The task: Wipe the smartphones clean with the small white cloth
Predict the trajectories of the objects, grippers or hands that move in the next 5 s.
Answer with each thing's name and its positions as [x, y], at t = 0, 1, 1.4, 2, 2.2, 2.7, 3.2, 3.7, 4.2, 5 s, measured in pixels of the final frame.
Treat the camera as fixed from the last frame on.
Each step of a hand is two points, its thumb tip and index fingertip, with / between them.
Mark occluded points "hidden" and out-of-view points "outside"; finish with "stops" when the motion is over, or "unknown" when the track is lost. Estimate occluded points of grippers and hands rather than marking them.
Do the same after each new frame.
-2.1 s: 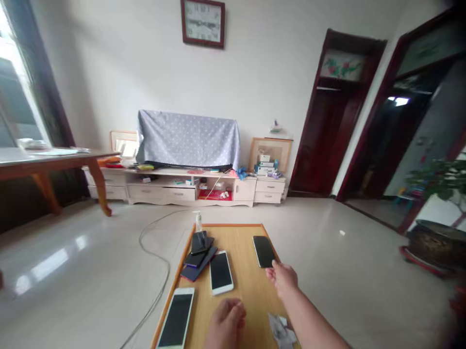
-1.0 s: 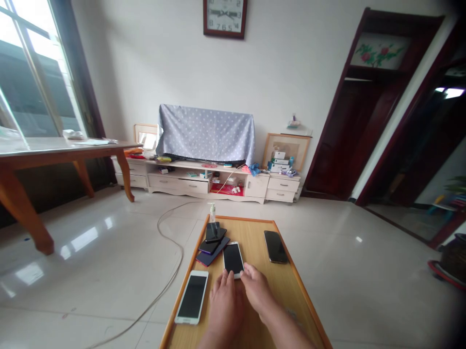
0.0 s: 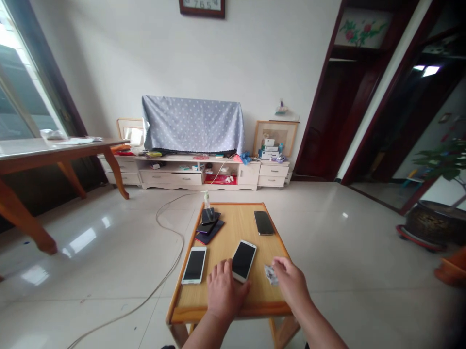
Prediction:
white smartphone: [243, 261] [248, 283] [252, 277] [254, 273] stops
small white cloth: [272, 274] [257, 272] [251, 269] [252, 267] [260, 260] [259, 257] [258, 257] [245, 268] [238, 269] [244, 264]
left hand: [244, 283]/[232, 262] [241, 308]/[235, 281] [245, 300]/[235, 277] [243, 298]/[236, 273] [244, 298]/[236, 274] [243, 296]/[235, 271] [241, 298]/[233, 269] [240, 295]/[233, 270] [239, 292]/[230, 267] [242, 297]/[231, 267]
right hand: [273, 263]/[270, 261] [262, 286]/[255, 278] [249, 297]/[247, 279] [251, 289]/[251, 274] [256, 279]/[258, 263] [256, 277]/[257, 263] [258, 274]/[257, 261] [246, 286]/[243, 271] [241, 282]/[236, 269] [247, 274]/[244, 260]

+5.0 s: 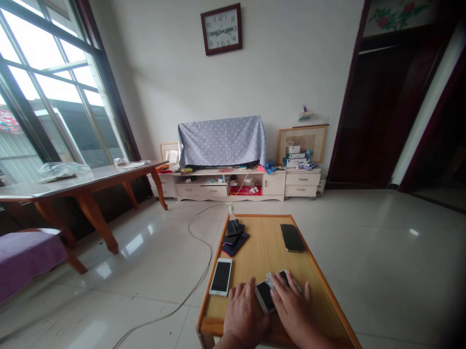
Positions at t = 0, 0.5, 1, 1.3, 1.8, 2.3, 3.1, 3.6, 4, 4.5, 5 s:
small white cloth: [270, 280] [260, 281] [258, 283] [283, 271] [289, 278] [290, 278] [262, 297] [261, 295] [273, 277] [269, 274] [277, 269]
left hand: [268, 316]/[255, 281] [265, 310]/[255, 279] [263, 309]/[256, 279] [266, 314]/[257, 282] [267, 315]/[259, 287] [268, 316]/[261, 288] [263, 312]/[260, 289] [261, 307]/[257, 285] [267, 313]/[256, 283] stops
right hand: [272, 291]/[269, 275] [264, 297]/[256, 284] [260, 303]/[251, 289] [276, 286]/[277, 274] [282, 295]/[283, 281] [284, 296]/[286, 283] [259, 318]/[256, 300] [258, 313]/[253, 297] [271, 291]/[268, 281] [268, 285]/[264, 275] [276, 283]/[274, 271]

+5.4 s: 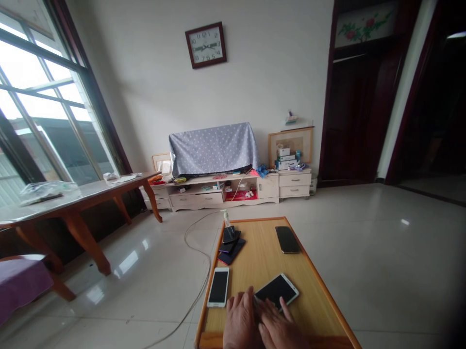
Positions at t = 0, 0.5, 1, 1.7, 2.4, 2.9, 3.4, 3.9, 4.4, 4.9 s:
small white cloth: [258, 302] [259, 301] [259, 300] [268, 280] [270, 277] [268, 277] [273, 279] [288, 284] [280, 283] [270, 288]
left hand: [259, 318]/[253, 290] [260, 318]/[259, 301] [260, 318]/[258, 296] [264, 323]/[254, 291] [264, 321]/[254, 289] [265, 320]/[254, 289] [265, 319]/[255, 291] [266, 325]/[257, 295] stops
right hand: [260, 326]/[251, 307] [257, 325]/[250, 307] [256, 325]/[251, 309] [273, 296]/[266, 283] [270, 297]/[264, 282] [272, 298]/[263, 281] [274, 297]/[269, 282] [283, 303]/[284, 288] [278, 298]/[278, 287] [270, 302]/[267, 292]

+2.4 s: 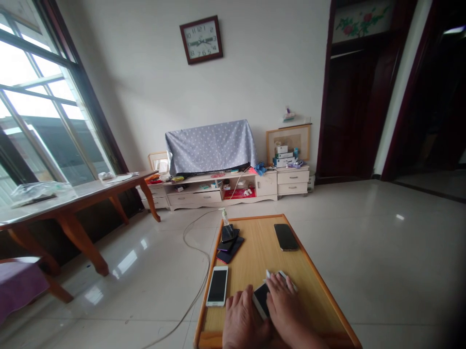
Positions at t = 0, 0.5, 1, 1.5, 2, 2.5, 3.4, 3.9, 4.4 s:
small white cloth: [269, 275] [267, 276] [272, 277] [287, 282] [280, 282] [270, 286] [278, 275] [274, 290] [264, 293]
right hand: [270, 296]/[263, 280] [271, 297]/[262, 279] [273, 296]/[269, 281] [282, 301]/[283, 286] [278, 297]/[277, 286] [269, 301]/[267, 291] [275, 287]/[277, 274] [286, 290]/[282, 276] [259, 312]/[257, 294]

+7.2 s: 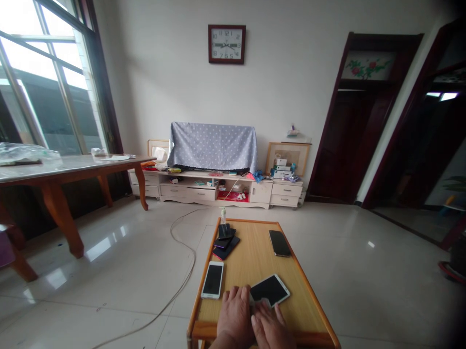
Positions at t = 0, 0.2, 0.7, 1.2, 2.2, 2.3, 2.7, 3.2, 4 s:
small white cloth: [262, 303] [270, 293] [264, 289] [259, 289] [251, 282] [257, 277] [275, 286] [260, 283] [262, 290]
right hand: [254, 318]/[249, 306] [268, 306]/[264, 295] [262, 302]/[258, 293] [257, 302]/[252, 291] [253, 295]/[247, 284] [260, 286]/[255, 277] [272, 305]/[271, 290] [255, 295]/[247, 286] [258, 307]/[251, 293]

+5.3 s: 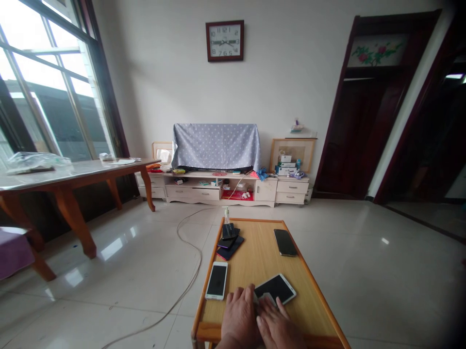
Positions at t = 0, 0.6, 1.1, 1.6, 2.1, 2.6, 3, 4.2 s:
small white cloth: [264, 300] [262, 289] [255, 284] [260, 286] [276, 297] [288, 283] [293, 284] [296, 282]
left hand: [262, 319]/[255, 289] [263, 316]/[256, 289] [263, 316]/[256, 289] [264, 317]/[256, 288] [265, 319]/[257, 295] [266, 322]/[261, 294] [267, 317]/[263, 295] [262, 283]/[262, 296]
right hand: [259, 320]/[252, 306] [262, 303]/[254, 291] [257, 301]/[250, 288] [256, 302]/[249, 289] [272, 318]/[266, 303] [290, 300]/[285, 286] [296, 288]/[290, 280] [298, 277]/[294, 274]

